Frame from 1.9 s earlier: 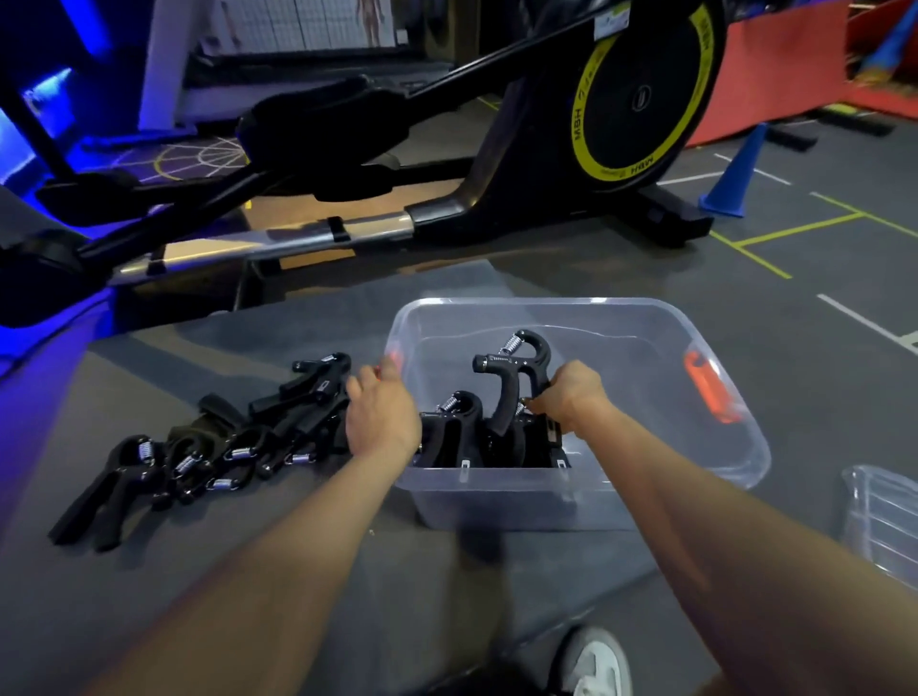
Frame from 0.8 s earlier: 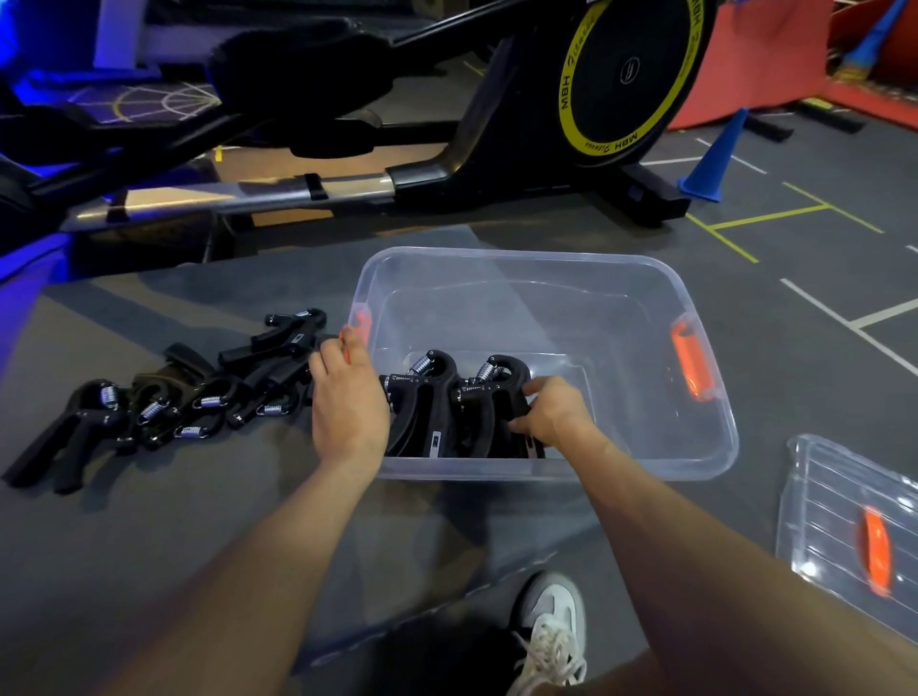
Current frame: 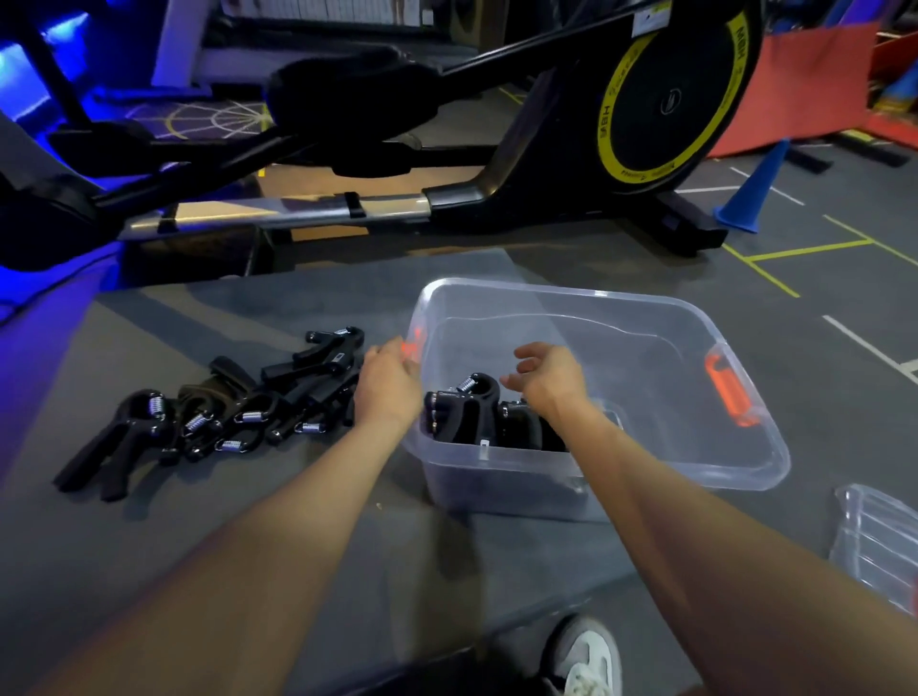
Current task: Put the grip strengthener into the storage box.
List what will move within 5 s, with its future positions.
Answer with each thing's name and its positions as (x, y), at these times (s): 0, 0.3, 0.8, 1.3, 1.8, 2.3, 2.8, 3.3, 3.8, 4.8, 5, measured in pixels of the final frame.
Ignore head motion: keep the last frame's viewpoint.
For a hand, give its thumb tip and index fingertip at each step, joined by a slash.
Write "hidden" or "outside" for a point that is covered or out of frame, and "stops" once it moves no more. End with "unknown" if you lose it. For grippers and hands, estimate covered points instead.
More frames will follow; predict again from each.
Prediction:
clear storage box with orange latches: (588, 397) (588, 397) (588, 397) (588, 397) (588, 397) (588, 397) (588, 397) (588, 397) (556, 403) stops
black grip strengthener: (122, 438) (122, 438) (122, 438) (120, 437) (175, 340) (458, 310) (613, 367) (600, 383) (634, 414) (604, 432) (605, 432)
left hand: (404, 359)/(403, 343) (286, 399)/(275, 378) (101, 484)/(81, 466) (129, 477)/(110, 475) (130, 382)/(163, 390) (423, 344)/(450, 347) (563, 412)/(546, 377) (514, 405)/(494, 376) (601, 523)/(574, 500) (580, 502)/(576, 492) (600, 496)/(595, 485)
right hand: (501, 381)/(513, 357) (353, 361)/(368, 343) (184, 453)/(201, 432) (209, 459)/(221, 443) (227, 383)/(250, 374) (474, 344)/(488, 340) (639, 402)/(646, 398) (629, 417)/(639, 410) (674, 444)/(673, 441) (646, 457)/(641, 442) (643, 463)/(642, 454)

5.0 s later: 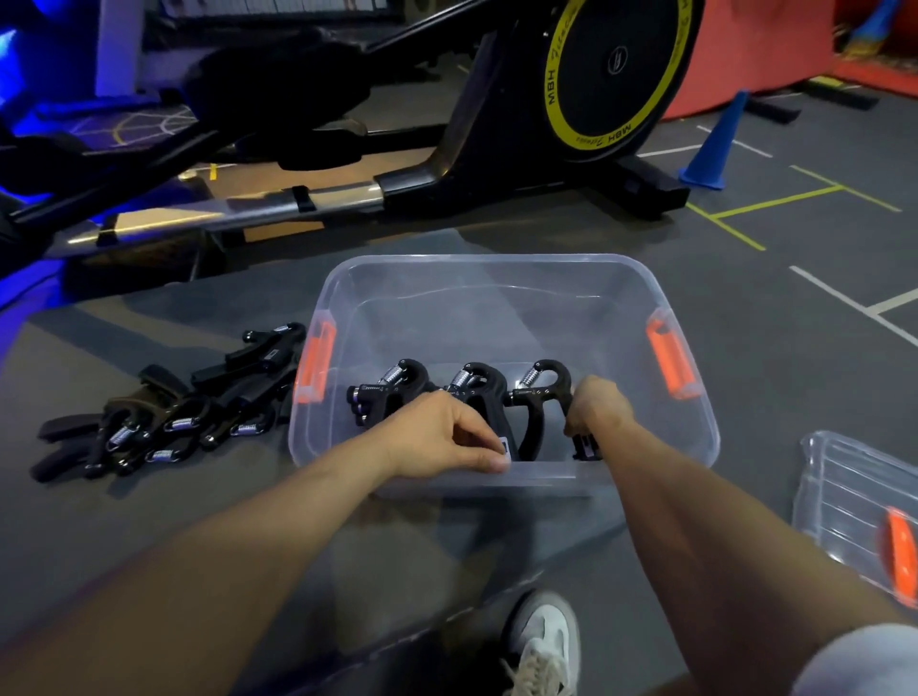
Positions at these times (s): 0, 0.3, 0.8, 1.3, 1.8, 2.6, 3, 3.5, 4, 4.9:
black grip strengthener: (542, 403) (545, 425) (539, 418) stops
black grip strengthener: (270, 390) (270, 390) (270, 390) (270, 390) (270, 390) (283, 381) (218, 361) (295, 247) (510, 279) (554, 395)
left hand: (507, 468)/(506, 458) (528, 494)/(518, 493) (525, 445)/(512, 455) (390, 348)/(396, 334) (144, 408)/(145, 390) (209, 437)/(211, 428) (166, 366)/(180, 384) (301, 260)/(291, 277) (509, 293)/(488, 305) (506, 398)/(493, 367)
right hand: (577, 431)/(577, 422) (563, 430)/(571, 420) (554, 393)/(560, 378) (447, 334)/(459, 319) (248, 356)/(261, 348) (283, 406)/(297, 400) (219, 384)/(216, 380) (289, 314)/(283, 302) (540, 318)/(529, 316) (573, 412)/(583, 403)

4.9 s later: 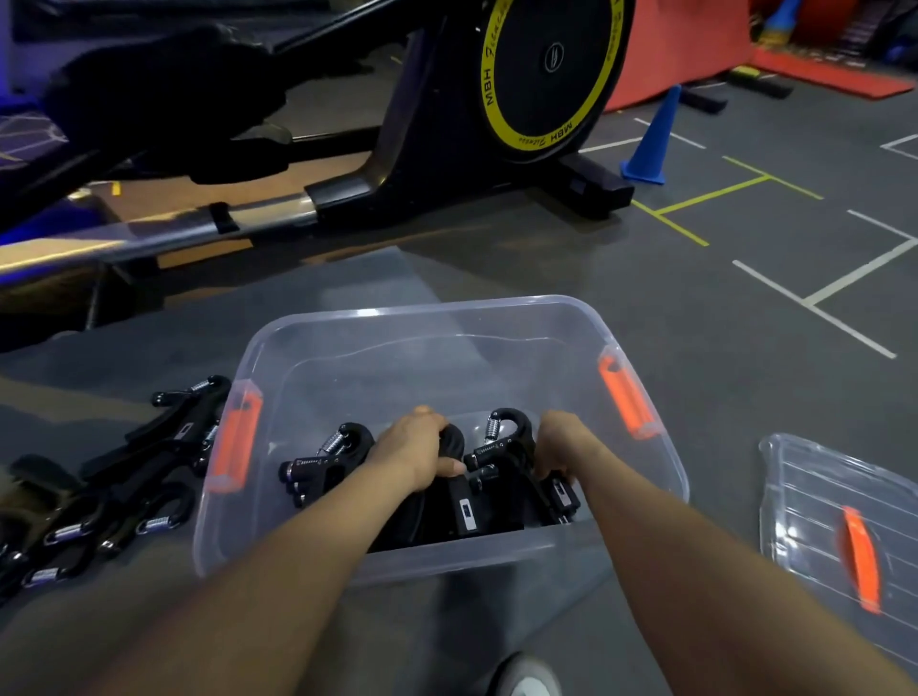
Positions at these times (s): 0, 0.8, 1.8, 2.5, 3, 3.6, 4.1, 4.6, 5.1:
black grip strengthener: (516, 456) (503, 470) stops
black grip strengthener: (143, 509) (143, 509) (143, 509) (164, 501) (83, 533) (212, 377) (479, 406) (543, 422) (552, 487)
left hand: (463, 465)/(447, 424) (462, 462)/(446, 417) outside (78, 549)/(79, 510) (59, 577)/(61, 512) (176, 386)/(192, 378) (448, 385)/(465, 406) (493, 546)/(491, 534) outside/(516, 649)
right hand: (539, 470)/(549, 463) (514, 431)/(511, 409) (32, 530)/(60, 505) (188, 488)/(203, 475) (71, 500)/(99, 483) (217, 322)/(228, 333) (497, 421)/(503, 400) (580, 449)/(588, 446) (592, 512)/(604, 523)

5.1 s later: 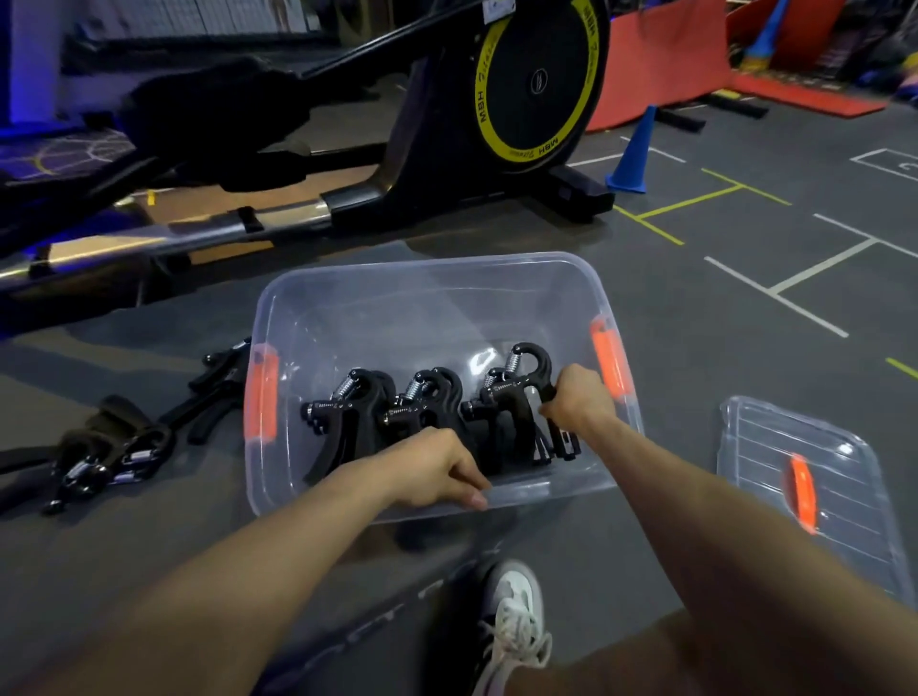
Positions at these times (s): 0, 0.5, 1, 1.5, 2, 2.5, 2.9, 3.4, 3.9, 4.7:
clear storage box with orange latches: (438, 387) (441, 394) (444, 391) (442, 388) (447, 371) (499, 356) stops
black grip strengthener: (524, 395) (503, 415) (497, 415) (498, 415) (490, 393) stops
black grip strengthener: (50, 469) (50, 469) (50, 469) (50, 469) (50, 469) (50, 469) (50, 469) (53, 470) (80, 462) (213, 330)
left hand: (484, 503)/(490, 484) (486, 510)/(492, 492) (487, 510)/(495, 493) (488, 502)/(493, 484) (470, 412)/(475, 410) (242, 391)/(237, 374) (90, 468)/(85, 451) (100, 483)/(84, 454) (62, 463)/(51, 457) (119, 291)/(144, 287)
right hand: (553, 409)/(559, 410) (531, 421)/(531, 413) (502, 417)/(490, 369) (514, 406)/(501, 367) (504, 364)/(511, 330) (302, 356)/(318, 331) (132, 428)/(152, 405) (167, 461)/(175, 447) (164, 445)/(177, 428) (250, 350)/(251, 332)

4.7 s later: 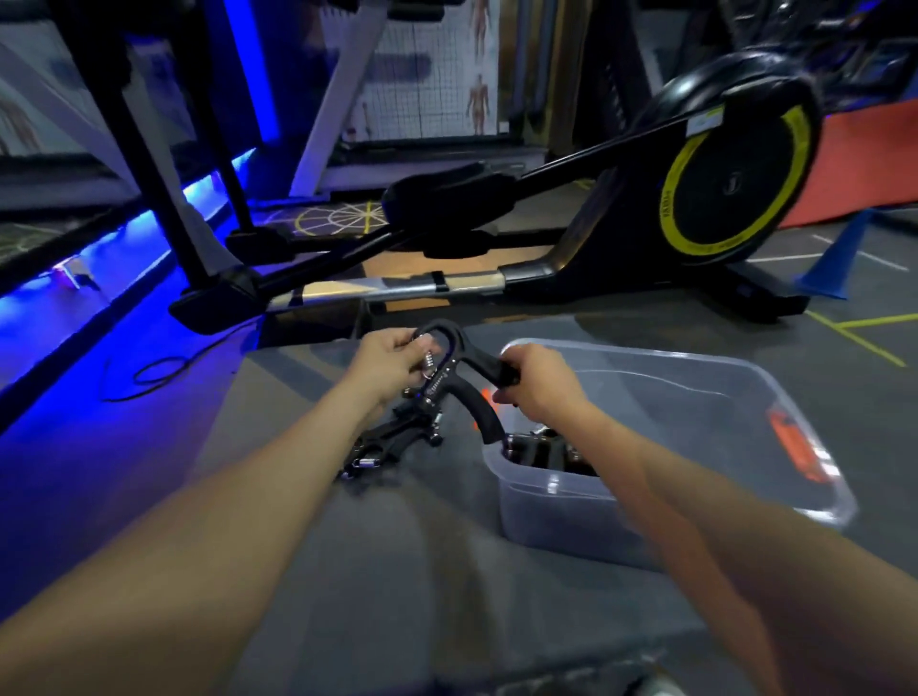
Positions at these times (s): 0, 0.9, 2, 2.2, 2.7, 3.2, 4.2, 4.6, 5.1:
clear storage box with orange latches: (660, 452) (591, 453) (604, 460) (606, 457) (639, 442) stops
black grip strengthener: (459, 376) (699, 451) (671, 512) (669, 483) stops
black grip strengthener: (373, 452) (373, 452) (373, 452) (373, 452) (373, 452) (373, 452) (356, 452) (346, 423) (462, 348)
left hand: (427, 339)/(436, 338) (667, 520)/(671, 511) (680, 592)/(686, 577) (677, 574)/(684, 561) (636, 468)/(637, 469) (399, 428)/(399, 418) (346, 471)/(337, 458) (319, 423)/(321, 425) (411, 322)/(423, 342)
right hand: (495, 398)/(498, 384) (731, 491)/(738, 494) (704, 560)/(691, 518) (712, 527)/(706, 490) (654, 440)/(661, 425) (433, 402)/(441, 392) (383, 458)/(386, 454) (368, 410)/(369, 407) (472, 371)/(481, 352)

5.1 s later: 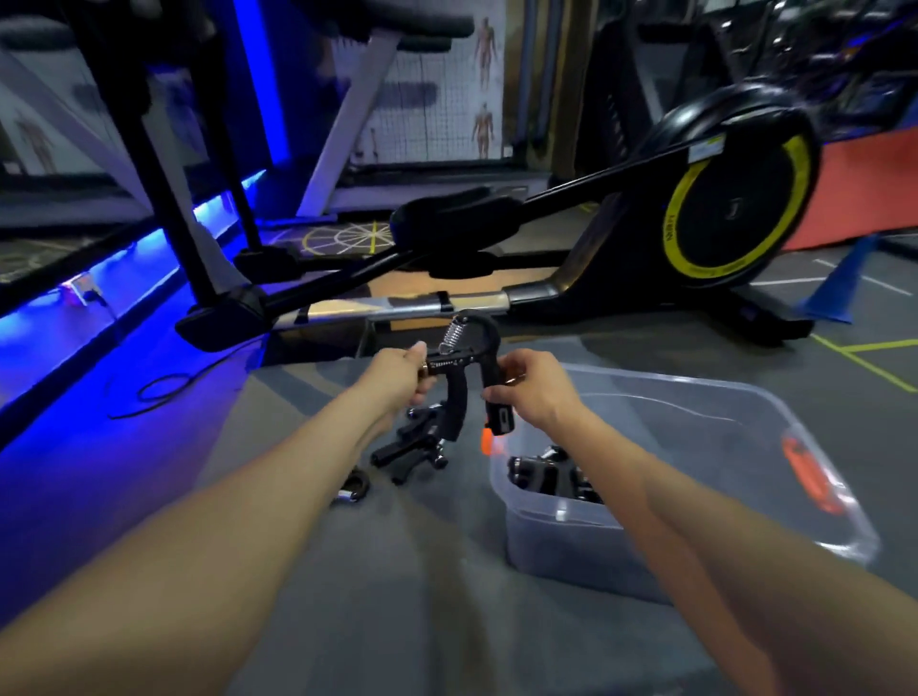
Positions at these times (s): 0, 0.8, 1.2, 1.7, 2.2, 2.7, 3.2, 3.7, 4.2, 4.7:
clear storage box with orange latches: (674, 481) (608, 478) (611, 478) (613, 478) (643, 468) stops
black grip strengthener: (470, 370) (725, 468) (706, 500) (687, 516) (685, 502) stops
black grip strengthener: (349, 485) (349, 485) (349, 485) (349, 485) (349, 485) (349, 485) (349, 485) (332, 475) (354, 437) (532, 408)
left hand: (420, 344)/(432, 365) (711, 539)/(711, 534) (714, 557)/(714, 551) (717, 562)/(716, 556) (695, 520)/(694, 520) (435, 451)/(433, 443) (337, 494)/(335, 479) (358, 504)/(349, 490) (339, 418)/(338, 419) (513, 351)/(519, 362)
right hand: (481, 394)/(489, 375) (742, 497)/(764, 494) (737, 524)/(751, 521) (729, 525)/(723, 520) (684, 466)/(691, 450) (466, 427)/(476, 416) (381, 481)/(391, 472) (390, 490)/(398, 477) (386, 453)/(387, 433) (554, 413)/(560, 400)

